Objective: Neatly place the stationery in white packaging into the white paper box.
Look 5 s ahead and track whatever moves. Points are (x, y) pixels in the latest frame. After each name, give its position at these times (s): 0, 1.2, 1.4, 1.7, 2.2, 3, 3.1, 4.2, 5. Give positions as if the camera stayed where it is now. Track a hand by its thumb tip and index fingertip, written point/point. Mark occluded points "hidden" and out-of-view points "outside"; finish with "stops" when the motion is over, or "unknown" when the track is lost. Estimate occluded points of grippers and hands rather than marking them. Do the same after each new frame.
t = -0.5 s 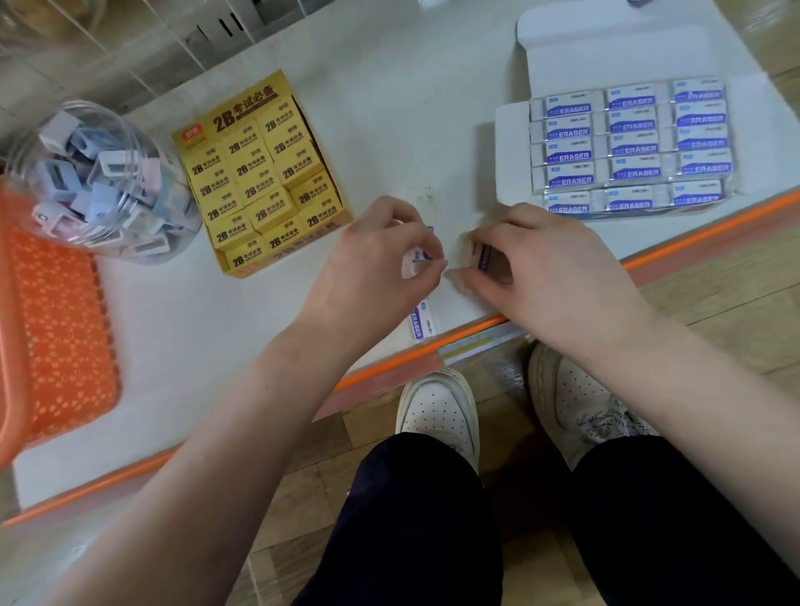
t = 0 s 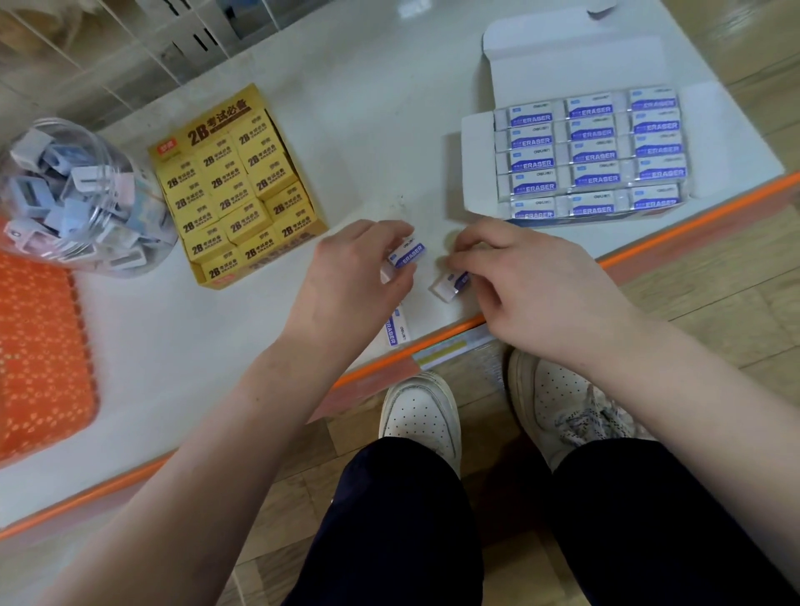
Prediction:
white eraser with blue label: (404, 254) (549, 204) (540, 207) (536, 205) stops
white eraser with blue label: (452, 284) (593, 201) (592, 202) (586, 200) (590, 200) (597, 199) stops
white eraser with blue label: (395, 327) (395, 327) (395, 327) (395, 327) (395, 327) (450, 295) (462, 288) (679, 187) (659, 189)
left hand: (404, 261)/(407, 225) (539, 206)/(541, 205) (521, 207)/(527, 204) (526, 202)/(523, 203) (378, 236)/(396, 227) (371, 267)/(390, 257) (383, 247)/(400, 234) (598, 204)/(559, 120) (629, 218)/(568, 91)
right hand: (475, 279)/(442, 260) (626, 202)/(603, 201) (623, 197)/(591, 203) (610, 196)/(585, 198) (516, 217)/(490, 211) (437, 299)/(430, 293) (459, 296)/(433, 289) (683, 200)/(654, 173) (697, 190)/(653, 182)

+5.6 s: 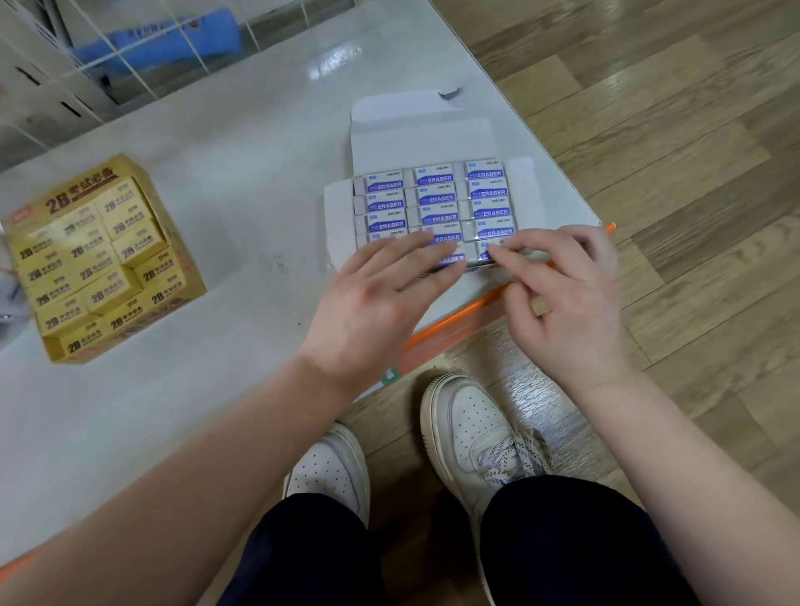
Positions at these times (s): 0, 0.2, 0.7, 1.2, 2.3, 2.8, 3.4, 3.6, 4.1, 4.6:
white eraser with blue label: (491, 251) (492, 251) hidden hidden (440, 124) stops
white paper eraser box: (432, 210) (432, 210) (438, 207) (413, 178) (375, 112) stops
yellow 2B eraser box: (100, 260) (100, 260) (100, 260) (100, 260) (100, 260) (97, 254) (224, 176) (222, 179) (195, 195) (204, 191)
clear plastic jar of sharpeners: (10, 294) (10, 294) (10, 294) (10, 294) (10, 294) (10, 294) (10, 294) (10, 294) outside outside
left hand: (426, 272)/(454, 257) (425, 263)/(449, 247) (452, 232)/(411, 163) (427, 203)/(384, 132) (308, 159)/(233, 77) (168, 339)/(23, 267) (224, 256)/(154, 190) (64, 254)/outside outside (7, 244)/outside
right hand: (520, 264)/(491, 244) (509, 270)/(490, 244) (461, 212)/(476, 151) (431, 175)/(439, 123) (398, 207)/(388, 143) (254, 318)/(229, 276) (280, 271)/(278, 215) (280, 279)/(270, 238) (234, 310)/(205, 250) (278, 324)/(237, 274)

